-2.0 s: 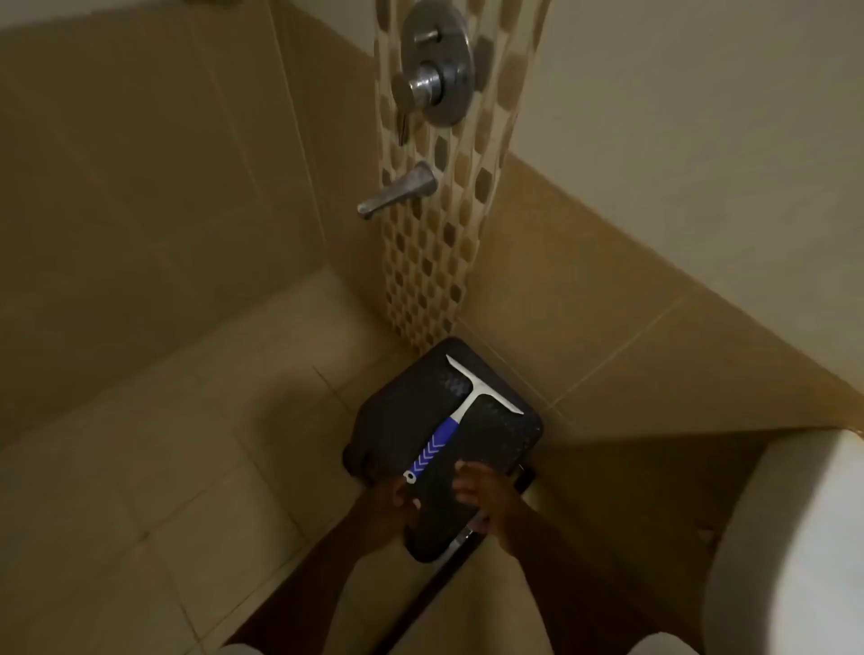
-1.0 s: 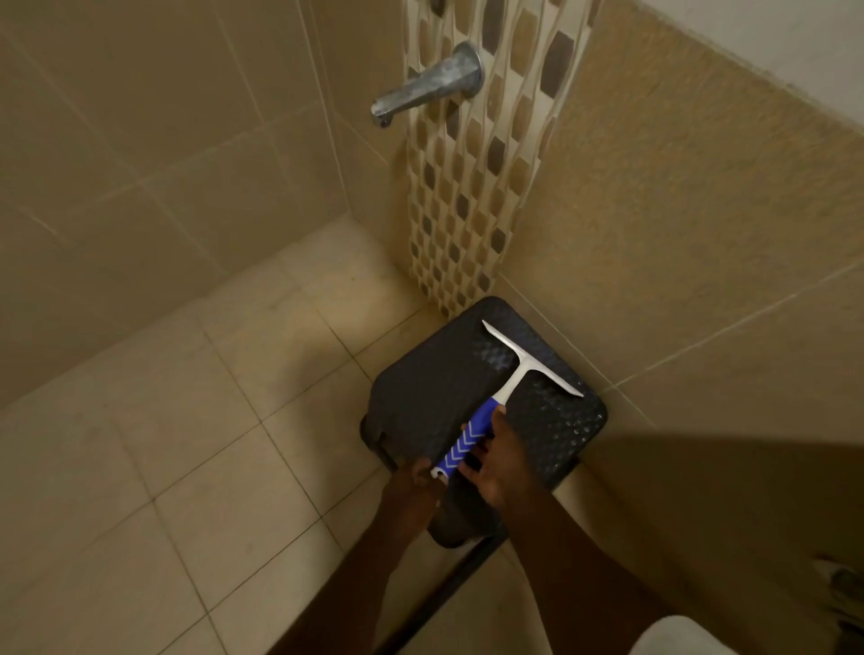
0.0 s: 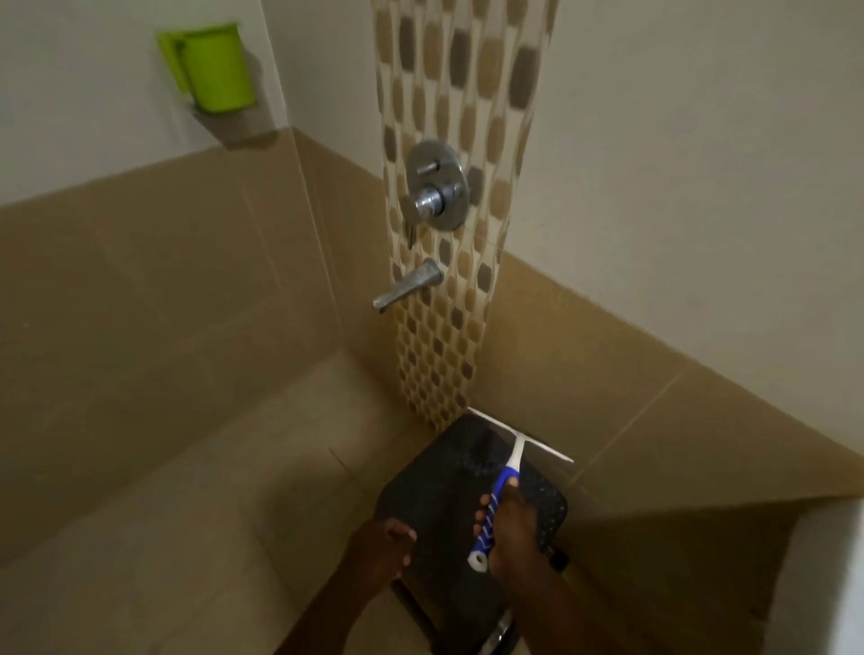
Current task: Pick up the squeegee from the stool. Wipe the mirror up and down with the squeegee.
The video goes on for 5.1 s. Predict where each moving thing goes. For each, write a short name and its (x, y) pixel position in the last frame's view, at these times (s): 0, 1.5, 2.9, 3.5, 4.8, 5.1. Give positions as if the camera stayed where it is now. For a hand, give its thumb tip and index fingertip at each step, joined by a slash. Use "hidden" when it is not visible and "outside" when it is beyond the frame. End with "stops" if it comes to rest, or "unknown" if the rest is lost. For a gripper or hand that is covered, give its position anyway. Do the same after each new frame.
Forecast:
right hand: (509, 480)/(480, 497) outside unknown

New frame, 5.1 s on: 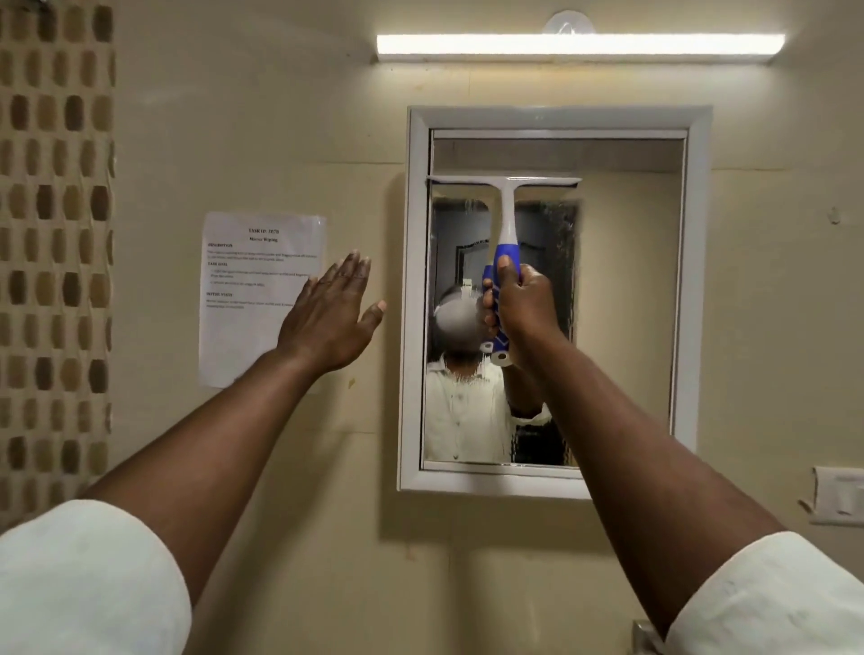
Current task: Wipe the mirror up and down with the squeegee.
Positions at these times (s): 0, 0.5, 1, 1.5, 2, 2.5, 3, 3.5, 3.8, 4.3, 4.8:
blue and white squeegee: (508, 243) (499, 333) (496, 436) (498, 537) (500, 567) (542, 332) (563, 192) (563, 197) (566, 233) (572, 382) (580, 530)
left hand: (380, 300)/(363, 252) (399, 359)/(385, 311) (375, 448)/(362, 401) (381, 517)/(369, 464) (384, 533)/(369, 478) (394, 366)/(380, 314) (454, 267)/(443, 216) (446, 283)/(435, 234) (449, 309)/(439, 259) (463, 378)/(449, 327) (456, 500)/(444, 439)
right hand: (499, 259)/(490, 274) (494, 351)/(483, 360) (489, 457)/(475, 461) (492, 565)/(483, 586) (492, 598)/(481, 620) (540, 354)/(519, 369) (562, 217)/(537, 235) (557, 225)/(538, 238) (561, 252)/(538, 269) (571, 404)/(546, 417) (578, 555)/(562, 575)

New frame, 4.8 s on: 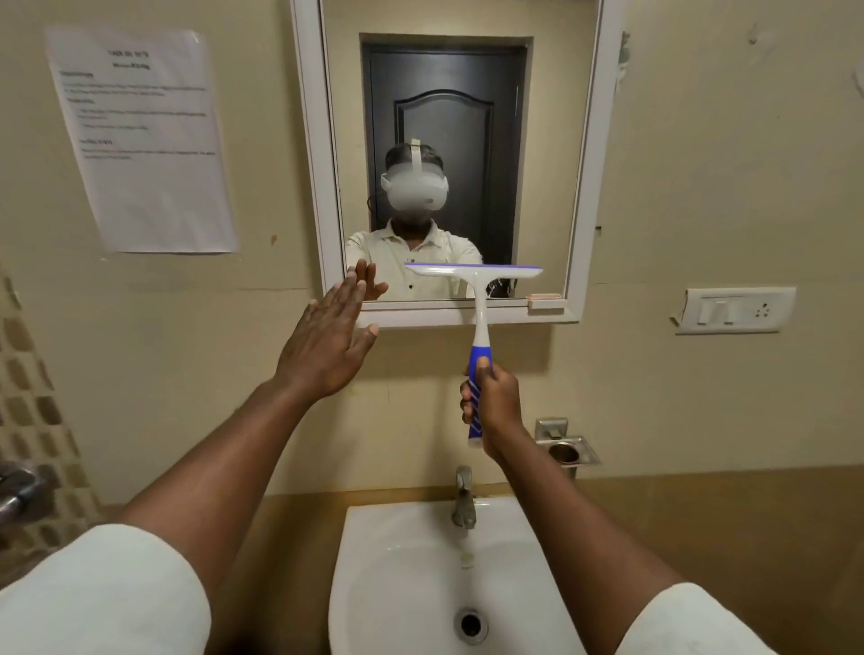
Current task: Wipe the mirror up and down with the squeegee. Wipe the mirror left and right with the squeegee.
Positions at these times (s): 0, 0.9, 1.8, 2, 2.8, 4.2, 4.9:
blue and white squeegee: (482, 340) (493, 311) (541, 6) (538, 11) (529, 170) (520, 354) outside
left hand: (373, 323)/(360, 274) (367, 279)/(352, 224) (385, 112)/(372, 45) (389, 122)/(376, 57) (409, 211)/(401, 160) (393, 348)/(383, 300) (288, 12)/outside
right hand: (480, 359)/(466, 375) (490, 330)/(474, 346) (536, 41)/(512, 72) (534, 35)/(508, 67) (525, 188)/(500, 211) (518, 371)/(509, 390) outside

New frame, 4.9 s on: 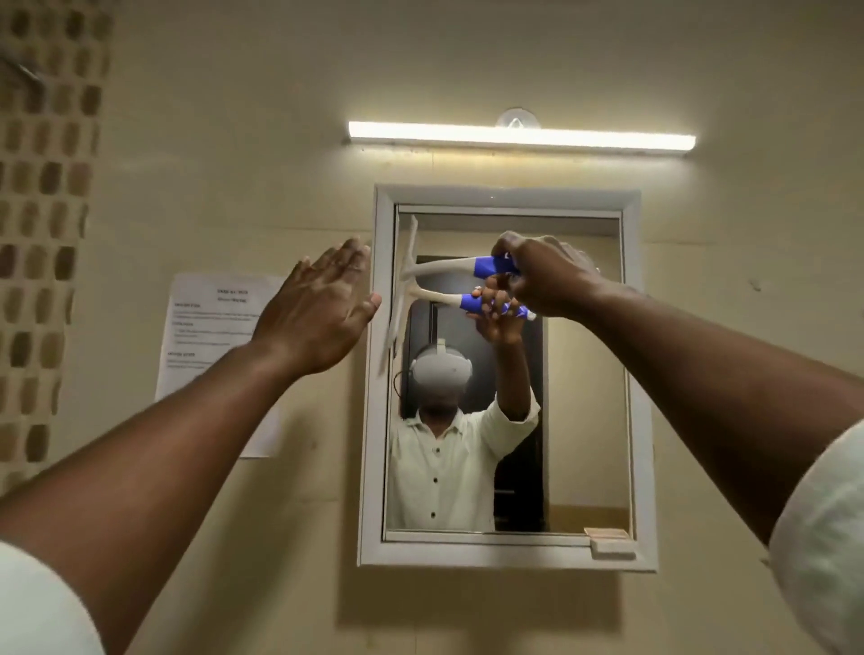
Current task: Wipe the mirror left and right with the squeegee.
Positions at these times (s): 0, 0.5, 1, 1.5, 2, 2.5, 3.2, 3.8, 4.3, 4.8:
blue and white squeegee: (473, 266) (477, 264) (563, 266) (710, 264) (729, 264) (540, 308) (472, 362) (576, 383) (741, 401) (741, 395)
left hand: (375, 292)/(364, 240) (360, 313)/(350, 260) (421, 338)/(414, 285) (495, 351)/(485, 299) (521, 365)/(509, 312) (392, 364)/(383, 313) (347, 381)/(340, 324) (463, 409)/(452, 357) (592, 417)/(580, 365) (512, 412)/(495, 360)
right hand: (504, 277)/(498, 257) (509, 272)/(485, 244) (599, 277)/(577, 251) (743, 282)/(722, 255) (763, 280)/(741, 248) (570, 322)/(551, 291) (490, 377)/(482, 342) (599, 405)/(588, 367) (771, 420)/(747, 390) (767, 410)/(751, 379)

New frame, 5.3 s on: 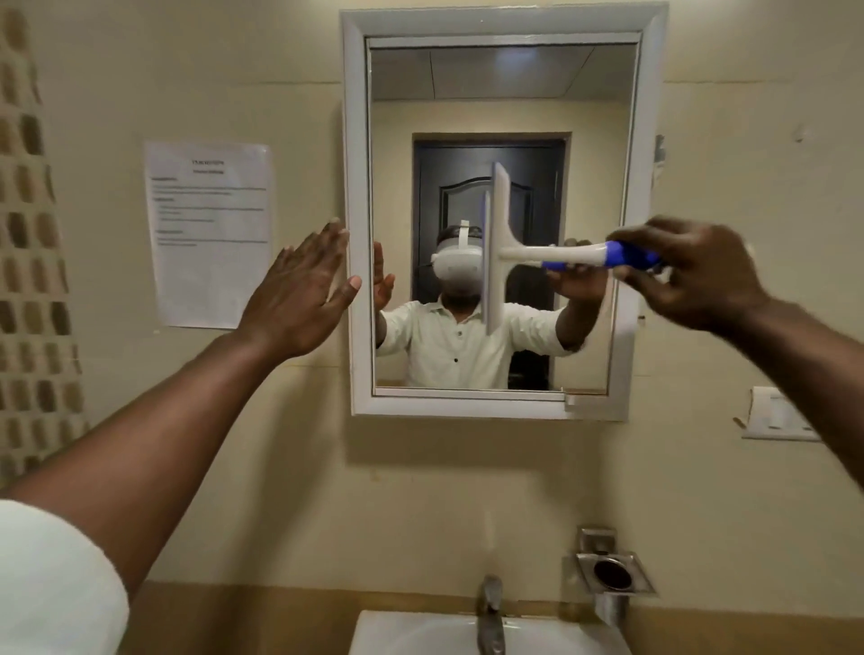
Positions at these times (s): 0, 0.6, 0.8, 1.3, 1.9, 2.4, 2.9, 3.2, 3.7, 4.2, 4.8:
blue and white squeegee: (597, 254) (451, 327) (462, 331) (593, 338) (716, 331) (722, 308) (604, 277) (602, 175) (580, 102) (575, 103) (573, 178)
left hand: (355, 277)/(343, 224) (330, 300)/(321, 248) (347, 303)/(337, 252) (442, 311)/(436, 265) (543, 323)/(536, 277) (505, 331)/(496, 281) (456, 343)/(448, 287) (418, 313)/(406, 246) (444, 202)/(433, 129) (419, 204)/(424, 145) (429, 267)/(434, 212)
right hand: (616, 269)/(609, 241) (469, 343)/(460, 312) (479, 348)/(470, 319) (616, 358)/(605, 326) (753, 347)/(735, 321) (739, 334)/(740, 303) (607, 309)/(617, 285) (589, 201)/(600, 184) (560, 123)/(580, 115) (553, 132)/(580, 117) (551, 201)/(560, 199)

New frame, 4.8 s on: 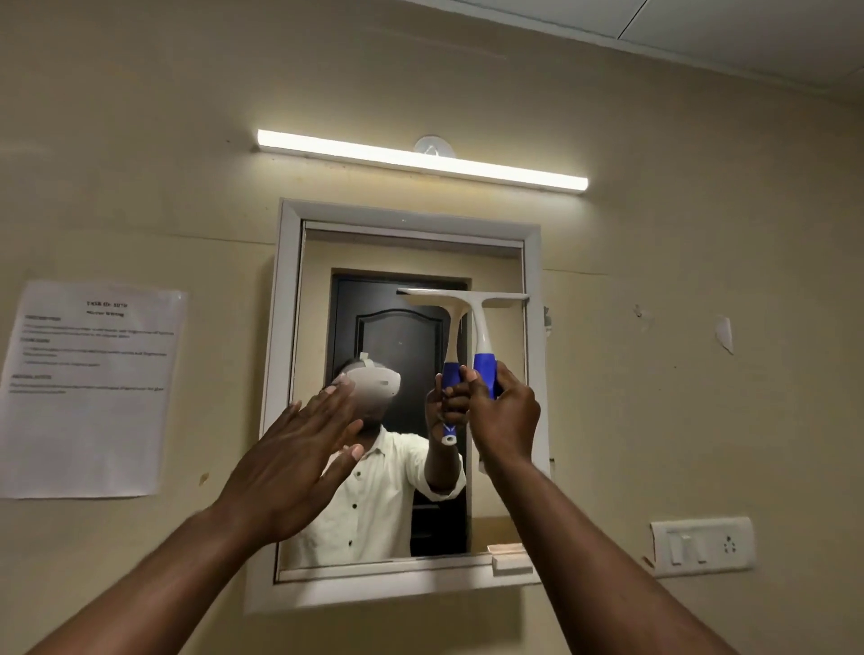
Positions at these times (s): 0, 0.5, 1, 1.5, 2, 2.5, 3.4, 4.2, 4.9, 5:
blue and white squeegee: (485, 351) (483, 497) (485, 636) (494, 646) (436, 302) (424, 283) (416, 487) outside (367, 314) (366, 297)
left hand: (356, 445)/(362, 382) (355, 538)/(353, 466) (332, 613)/(332, 533) (316, 592)/(317, 507) (323, 402)/(321, 332) (296, 402)/(300, 332) (292, 499)/(294, 422) (244, 643)/(250, 547) (256, 423)/(256, 345) (248, 418)/(251, 341)
right hand: (467, 370)/(474, 366) (471, 526)/(482, 508) outside outside (417, 321)/(432, 317) (406, 300)/(420, 297) (396, 517)/(411, 494) outside (347, 334)/(367, 326) (347, 316)/(370, 307)

